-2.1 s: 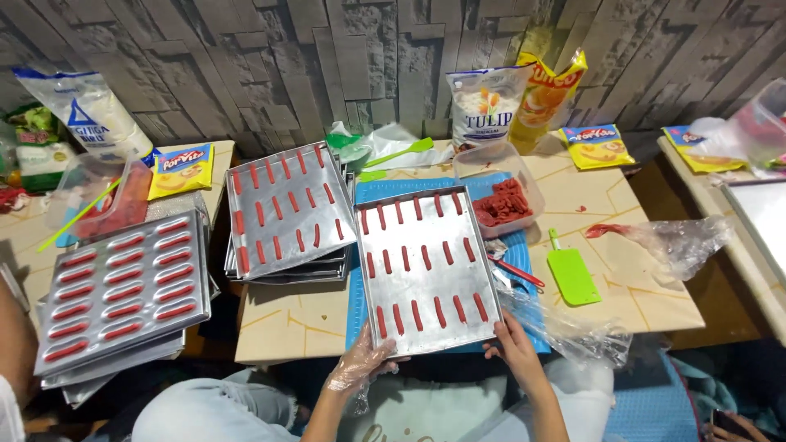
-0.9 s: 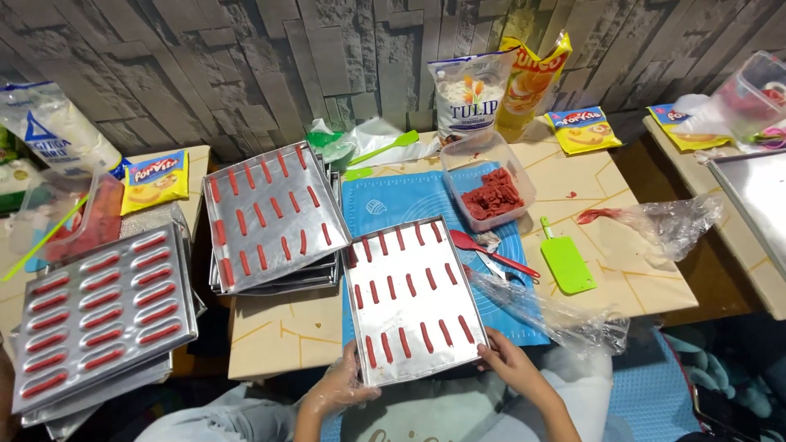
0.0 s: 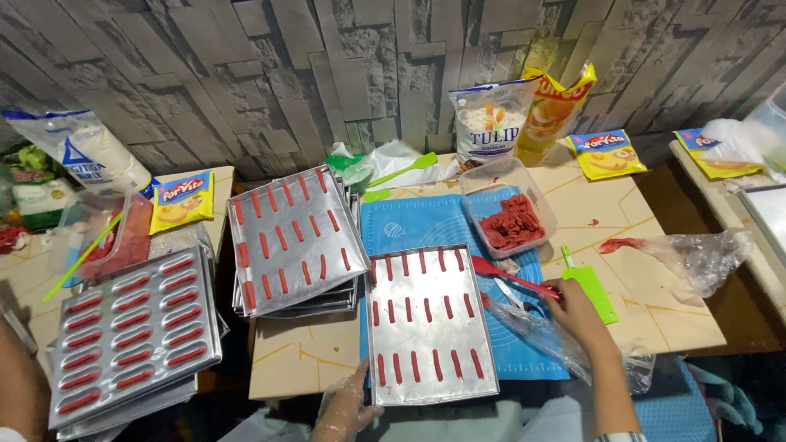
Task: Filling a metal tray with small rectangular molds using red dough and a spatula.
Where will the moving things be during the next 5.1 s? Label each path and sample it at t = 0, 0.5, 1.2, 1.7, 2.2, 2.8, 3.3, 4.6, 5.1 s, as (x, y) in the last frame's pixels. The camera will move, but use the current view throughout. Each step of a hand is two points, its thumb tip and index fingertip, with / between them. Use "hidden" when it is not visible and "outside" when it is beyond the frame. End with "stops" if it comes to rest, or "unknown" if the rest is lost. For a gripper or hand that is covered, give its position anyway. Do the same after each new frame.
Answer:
flat metal tray with red dough strips: (430, 323) (425, 326) (417, 338) stops
red silicone spatula: (513, 279) (532, 312) (406, 388) (386, 406) (390, 404) (388, 440) (391, 437) outside outside
left hand: (374, 413)/(368, 356) (382, 415)/(367, 356) (366, 365)/(376, 381) (389, 407)/(365, 352) (389, 413)/(367, 351) (386, 409)/(366, 347) (377, 411)/(367, 350) (371, 413)/(365, 360) (372, 408)/(364, 356)
right hand: (546, 298)/(546, 287) (560, 317)/(558, 309) (433, 395)/(426, 385) (409, 412)/(401, 399) (415, 415)/(408, 399) (407, 433)/(408, 431) (410, 432)/(412, 428) outside outside

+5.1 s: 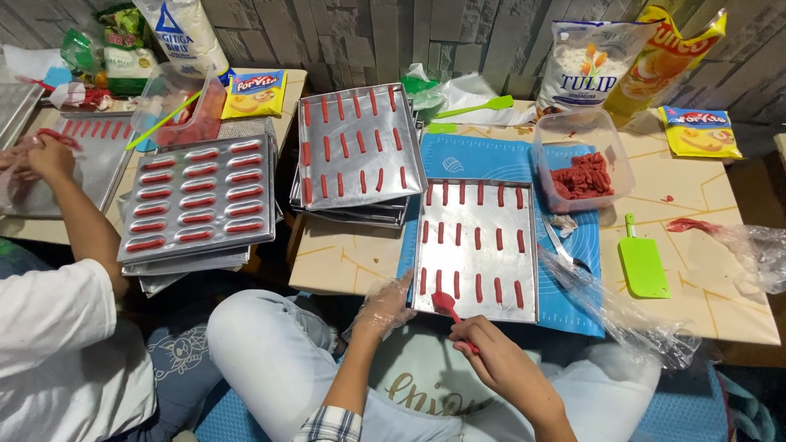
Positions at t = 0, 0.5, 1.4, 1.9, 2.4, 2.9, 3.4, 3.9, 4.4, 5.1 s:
flat metal tray with red dough strips: (476, 248) (478, 251) (485, 227) (485, 218) (501, 215) stops
red silicone spatula: (457, 320) (462, 293) (492, 264) (490, 305) (484, 294) (515, 276) (521, 294) (506, 260) (563, 250) (501, 276)
left hand: (409, 314)/(409, 269) (416, 317)/(409, 270) (424, 294)/(425, 258) (425, 288)/(427, 279) (425, 289)/(426, 281) (425, 288)/(422, 285) (426, 286)/(420, 284) (425, 287)/(421, 285) (431, 289)/(426, 282) (474, 285)/(490, 298)
right hand: (457, 344)/(455, 341) (465, 318)/(460, 309) (508, 273)/(493, 270) (493, 327)/(490, 321) (489, 306)/(488, 301) (527, 267)/(523, 273) (522, 297)/(518, 300) (514, 237)/(511, 249) (607, 256)/(581, 251) (500, 293)/(495, 283)

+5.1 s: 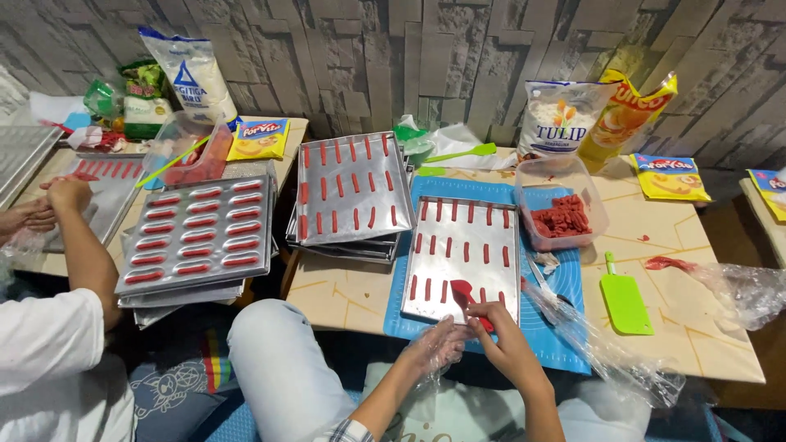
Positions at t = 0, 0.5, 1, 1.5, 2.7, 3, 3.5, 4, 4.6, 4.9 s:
red silicone spatula: (473, 306) (522, 297) (504, 305) (499, 305) (514, 299) (510, 297) (526, 289) (516, 290) (518, 313) (517, 316)
left hand: (452, 317)/(468, 329) (449, 300)/(469, 310) (455, 314)/(464, 316) (443, 327)/(451, 307) (446, 330)/(454, 306) stops
right hand: (472, 322)/(469, 313) (521, 315)/(521, 305) (511, 315)/(507, 307) (507, 312)/(505, 306) (530, 305)/(527, 298) (524, 306)/(521, 300) (532, 306)/(531, 300) (515, 309)/(516, 302) (523, 314)/(521, 318) (520, 318)/(519, 318)

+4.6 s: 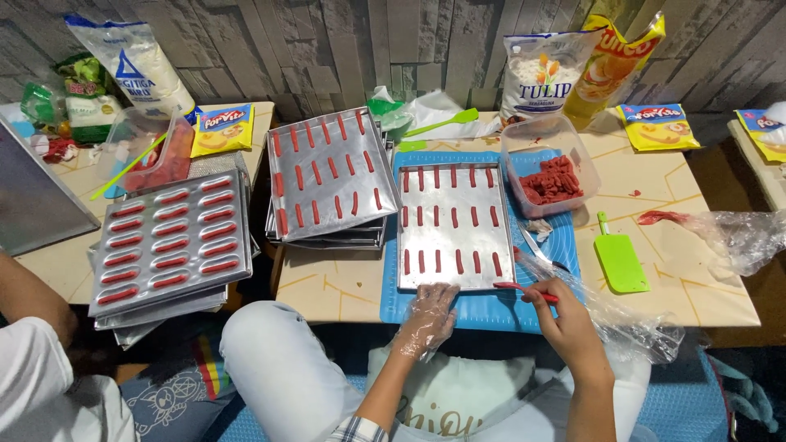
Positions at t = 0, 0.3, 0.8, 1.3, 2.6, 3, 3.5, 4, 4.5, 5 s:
flat metal tray with red dough strips: (454, 226) (454, 226) (458, 216) (457, 210) (383, 203) (264, 118) (262, 120) (273, 117) (292, 119) (328, 161)
red silicone spatula: (526, 291) (526, 294) (552, 296) (542, 277) hidden (381, 232) (347, 216) (355, 221) (441, 250) (510, 288)
left hand: (451, 313)/(455, 287) (451, 315)/(455, 288) (405, 278)/(397, 259) (414, 271)/(409, 266) (328, 288)/(326, 267) (262, 187)/(250, 184) (257, 182)/(255, 167) (264, 177)/(257, 166) (266, 200)/(256, 191) (287, 224)/(282, 209)
right hand: (531, 292)/(529, 296) (529, 296)/(527, 296) (551, 313)/(551, 309) (548, 292)/(550, 295) unknown

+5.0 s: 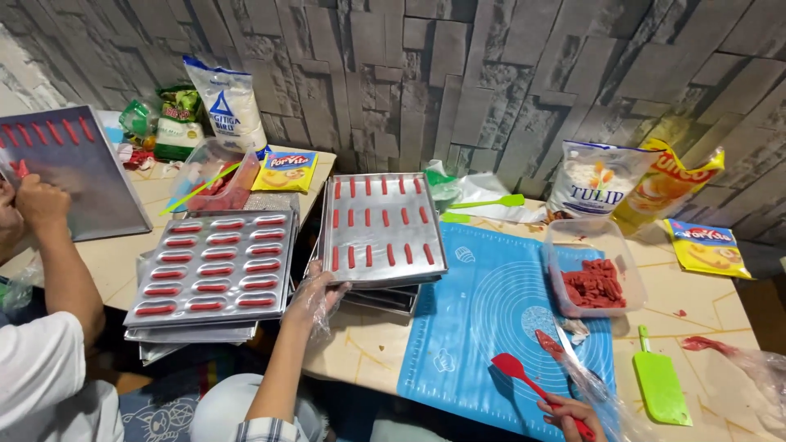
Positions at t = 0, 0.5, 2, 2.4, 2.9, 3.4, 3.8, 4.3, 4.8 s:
flat metal tray with red dough strips: (383, 226) (379, 230) (378, 229) (378, 229) (378, 229) (382, 230) (392, 233) (394, 235) (404, 230)
red silicone spatula: (540, 392) (550, 404) (540, 370) (537, 366) (529, 365) stops
stacked metal trays with red dough strips: hidden hidden hidden hidden hidden (375, 242) (384, 245) (391, 246) (399, 243)
left hand: (333, 278)/(330, 262) (332, 273)/(322, 261) (323, 266)/(323, 260) (315, 280)/(301, 272) (310, 277)/(303, 272) (316, 270)/(311, 267) (334, 278)/(331, 277) (345, 285)/(343, 285) (360, 285)/(347, 273)
right hand: (560, 415)/(552, 414) (562, 421)/(557, 417) (546, 431)/(546, 419) (549, 429)/(549, 417) (549, 429)/(551, 420) (549, 427)/(549, 419) (546, 424)/(547, 416) stops

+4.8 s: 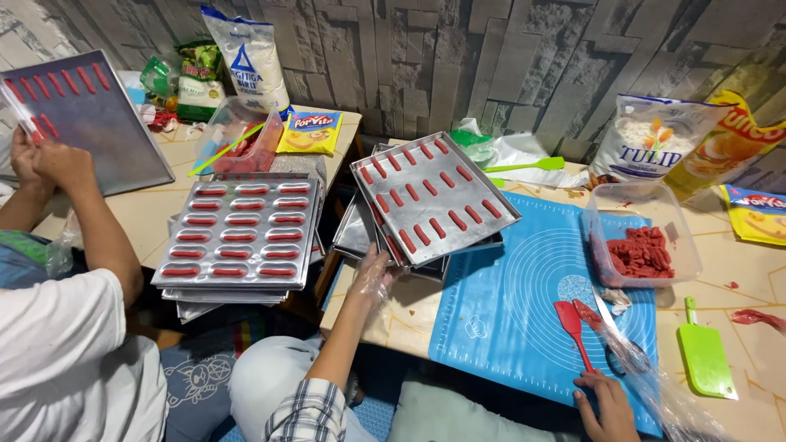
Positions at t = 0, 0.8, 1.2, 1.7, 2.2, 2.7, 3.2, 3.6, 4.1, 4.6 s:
flat metal tray with red dough strips: (432, 198) (448, 184) (406, 191) (411, 206) (411, 195) (417, 188) (417, 190) (398, 193) (398, 201) (413, 214)
stacked metal trays with red dough strips: (430, 211) (446, 200) (405, 204) (411, 219) (408, 207) (416, 201) (415, 203) (396, 207) (399, 214) (410, 227)
empty flat metal tray: hidden hidden hidden hidden hidden hidden hidden (487, 253) (532, 353) (543, 391)
left hand: (388, 255)/(374, 242) (392, 255)/(395, 240) (363, 268)/(361, 251) (374, 271)/(372, 266) (374, 261)/(369, 249) (369, 263)/(360, 250) (365, 261)/(360, 249) (354, 263)/(356, 259) (356, 263)/(352, 256) (365, 270)/(366, 261)
right hand: (576, 396)/(577, 386) (578, 398)/(578, 388) (566, 373)/(565, 359) (493, 293)/(491, 288) (473, 243)/(471, 229) (480, 204)/(473, 188) (484, 201)/(476, 184) (537, 250)/(536, 233) (606, 373)/(606, 343) (621, 419)/(621, 387)

